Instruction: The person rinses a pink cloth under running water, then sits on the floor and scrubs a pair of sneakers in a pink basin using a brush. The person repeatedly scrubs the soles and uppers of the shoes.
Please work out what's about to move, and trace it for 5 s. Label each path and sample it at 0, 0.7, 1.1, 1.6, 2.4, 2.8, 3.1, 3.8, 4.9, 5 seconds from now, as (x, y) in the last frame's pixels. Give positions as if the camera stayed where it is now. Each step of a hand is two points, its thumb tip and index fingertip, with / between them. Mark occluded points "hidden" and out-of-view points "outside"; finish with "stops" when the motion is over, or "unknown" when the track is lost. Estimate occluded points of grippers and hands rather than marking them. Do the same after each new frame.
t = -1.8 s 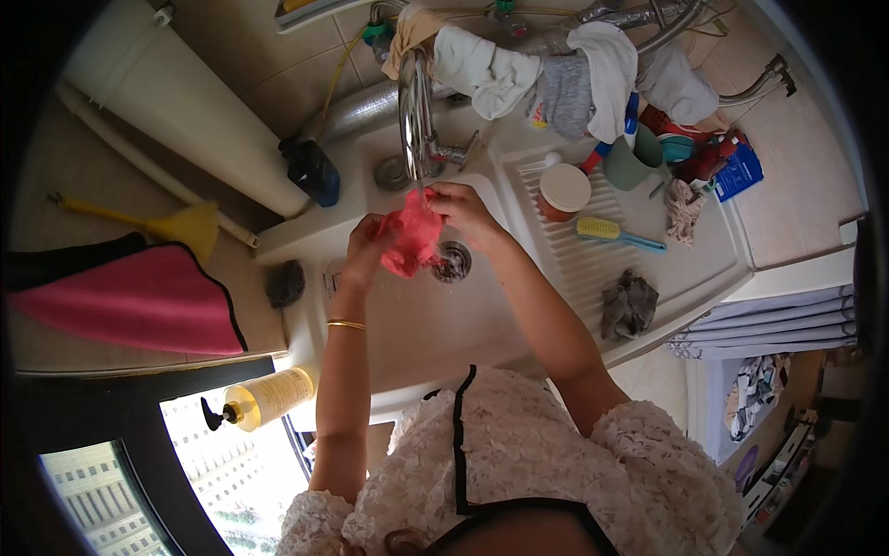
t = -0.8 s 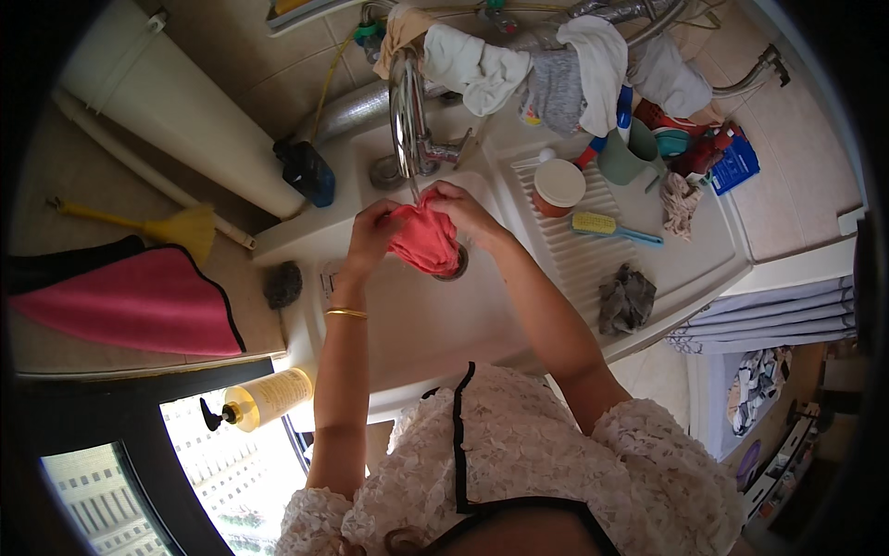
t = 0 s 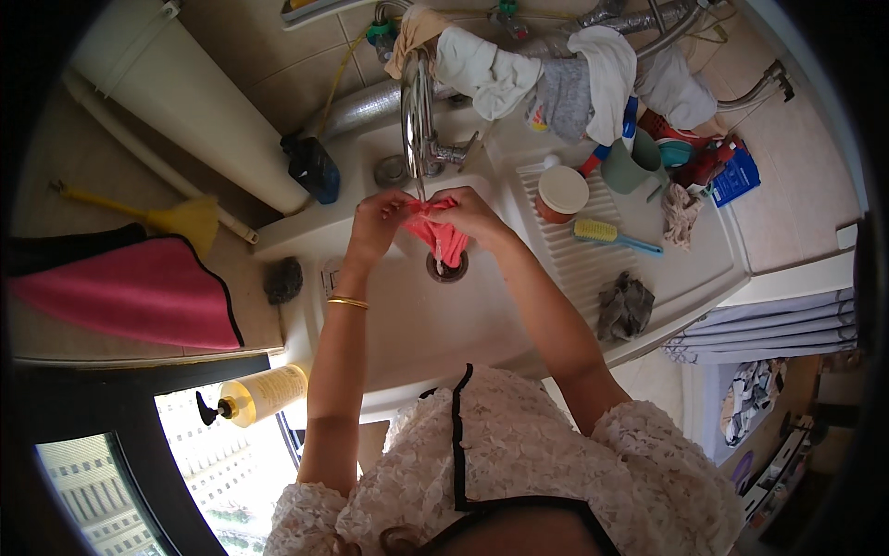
small coral-pink cloth: (438, 232) (438, 223) (427, 232) (421, 230) (444, 224) (436, 218) (421, 217) (428, 248) (428, 230) (440, 228)
left hand: (408, 211)/(411, 201) (411, 242)/(431, 232) (412, 222)/(426, 215) (411, 222)/(425, 221) (423, 236)/(449, 225) (399, 210)/(425, 195) (390, 207)/(422, 207) (381, 243)/(401, 239) (398, 217)/(412, 203) (416, 210)/(431, 203)
right hand: (427, 216)/(424, 211) (451, 173)/(443, 178) (439, 243)/(437, 218) (423, 234)/(425, 225) (443, 180)/(426, 190) (448, 207)/(451, 185) (423, 227)/(430, 212) (435, 218)/(444, 220) (434, 227)/(415, 228) (449, 212)/(428, 215)

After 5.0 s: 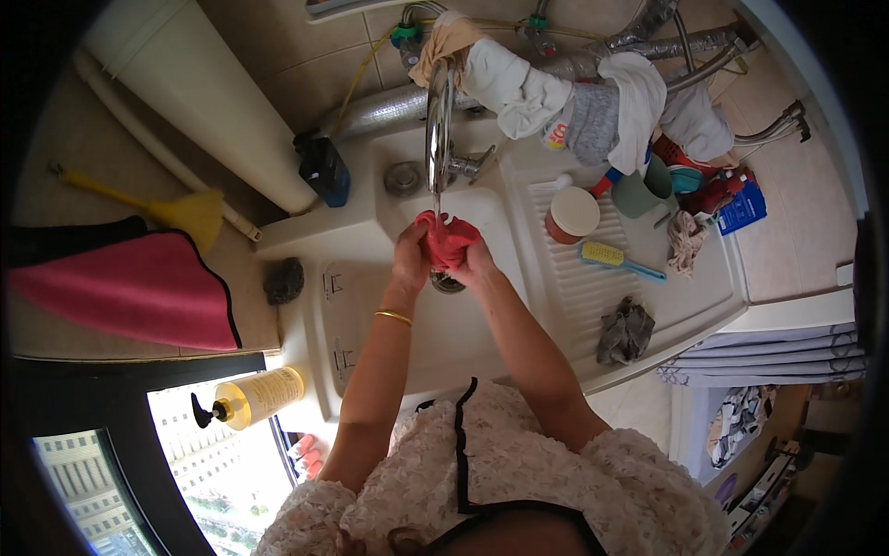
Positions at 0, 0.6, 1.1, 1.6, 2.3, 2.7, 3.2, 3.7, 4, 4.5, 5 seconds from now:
small coral-pink cloth: (446, 240) (444, 237) (439, 252) (435, 247) (437, 236) (430, 240) (440, 267) (422, 280) (429, 284) (451, 287) (448, 292)
left hand: (423, 220)/(438, 214) (434, 250)/(431, 229) (455, 258)/(454, 259) (453, 261)/(447, 259) (455, 245)/(453, 231) (434, 240)/(448, 233) (436, 261)/(438, 273) (442, 301)/(431, 306) (446, 297)/(436, 298) (442, 293)/(476, 287) (471, 306)/(455, 309)
right hand: (456, 224)/(435, 225) (447, 220)/(434, 209) (434, 221)/(413, 210) (420, 211)/(409, 217) (471, 184)/(466, 182) (468, 159)/(486, 139) (440, 217)/(414, 218) (417, 253)/(415, 257) (427, 244)/(414, 259) (456, 240)/(427, 244) (421, 241)/(414, 258)

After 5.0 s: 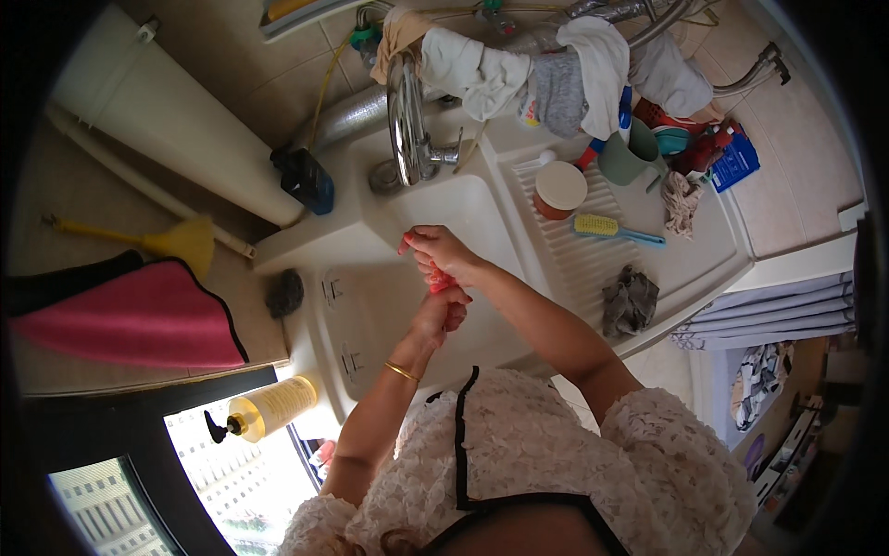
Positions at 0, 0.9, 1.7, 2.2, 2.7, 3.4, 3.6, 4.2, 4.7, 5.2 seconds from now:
small coral-pink cloth: (442, 284) (437, 291) (430, 293) (428, 294) (433, 295) (393, 302) (415, 283) (449, 261) (428, 273) (448, 280)
left hand: (466, 294)/(451, 300) (453, 300)/(446, 309) (444, 302)/(433, 317) (445, 295)/(438, 300) (441, 306)/(431, 306) (411, 327)/(404, 317) (415, 318)/(407, 283) (440, 335)/(404, 278) (407, 298)/(402, 286) (395, 334)/(382, 301)
right hand: (407, 237)/(403, 255) (418, 253)/(417, 267) (378, 259)/(364, 274) (416, 252)/(409, 262) (425, 269)/(423, 274) (393, 309)/(386, 284) (414, 290)/(408, 257) (465, 264)/(470, 240) (462, 266)/(452, 237) (518, 232)/(508, 210)

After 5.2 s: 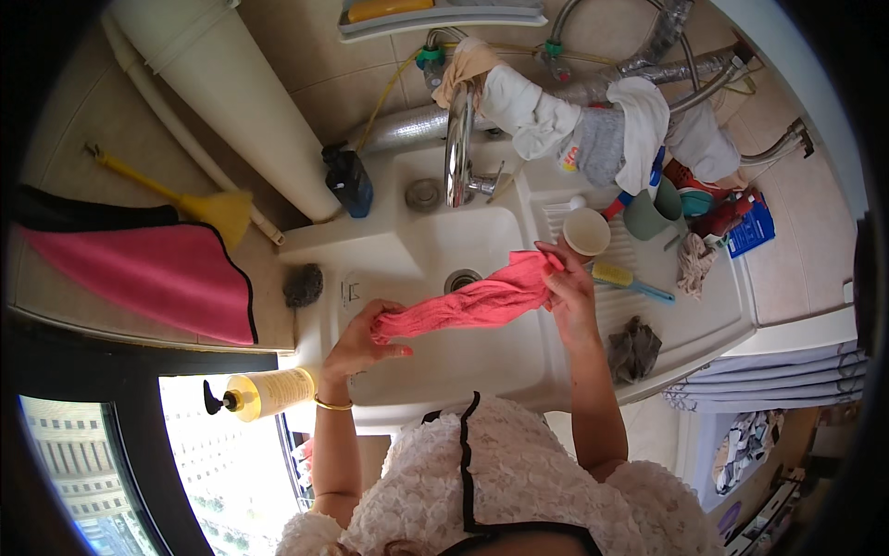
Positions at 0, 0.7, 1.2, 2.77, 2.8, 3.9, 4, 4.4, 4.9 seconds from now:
small coral-pink cloth: (472, 302) (452, 298) (445, 293) (432, 283) (432, 286) (415, 328) (412, 338) (410, 481) (406, 473)
left hand: (410, 344)/(405, 309) (398, 296)/(403, 284) (387, 290)/(386, 281) (386, 251)/(413, 246) (381, 250)/(407, 245) (416, 343)/(420, 311) (417, 354)/(418, 317) (335, 488)/(336, 474) (335, 471)/(338, 466)
right hand: (545, 268)/(540, 246) (496, 292)/(486, 245) (507, 287)/(505, 277) (465, 340)/(450, 313) (463, 342)/(449, 316) (424, 313)/(415, 324) (420, 320)/(412, 330) (553, 463)/(553, 456) (470, 471)/(474, 472)

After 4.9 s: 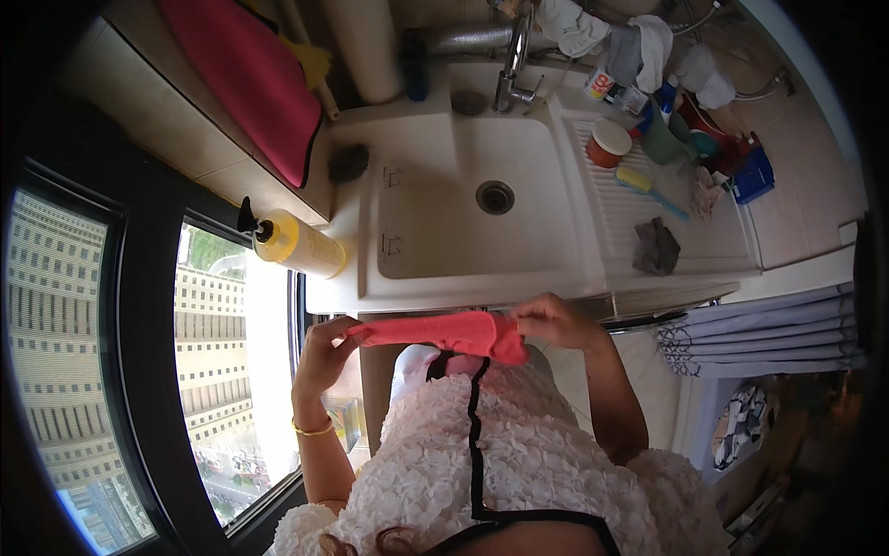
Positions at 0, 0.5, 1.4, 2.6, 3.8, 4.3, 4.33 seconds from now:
small coral-pink cloth: (447, 334) (448, 290) (442, 292) hidden hidden hidden hidden
left hand: (362, 337)/(366, 331) (413, 281)/(407, 250) (402, 320)/(397, 267) (640, 383)/(643, 378) (693, 429)/(692, 424) (692, 400)/(692, 397) (690, 402)/(690, 399)
right hand: (518, 328)/(520, 334) (482, 266)/(494, 246) (492, 336)/(510, 282) (513, 475)/(510, 470) (581, 469)/(576, 466) (599, 480)/(595, 477) (598, 481)/(594, 478)

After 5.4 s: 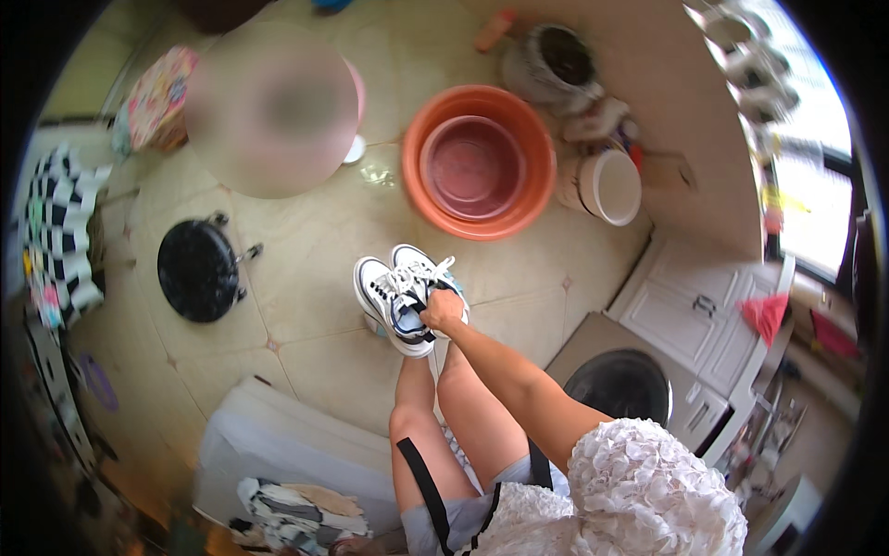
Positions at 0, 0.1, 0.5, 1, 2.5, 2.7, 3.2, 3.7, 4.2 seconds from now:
pair of white and navy sneakers: (408, 295) (436, 301) (514, 291) (511, 248) stops
blue-handled brush with yellow bristles: hidden hidden hidden hidden (707, 450) (746, 431) (766, 336) (698, 351) (467, 105)
left hand: (390, 448)/(394, 449) (390, 430)/(393, 432) (462, 320)/(461, 322) (479, 314)/(475, 316) (542, 357)/(535, 358) (529, 405)/(525, 409) (458, 491)/(462, 492) (393, 479)/(398, 474) (256, 433)/(262, 431)
right hand: (429, 312)/(434, 308) (456, 321)/(461, 318) (517, 299)/(521, 303) (507, 277)/(505, 275) (700, 449)/(694, 453) (742, 428)/(744, 425) (743, 322)/(743, 309) (649, 317)/(642, 293) (447, 166)/(460, 156)

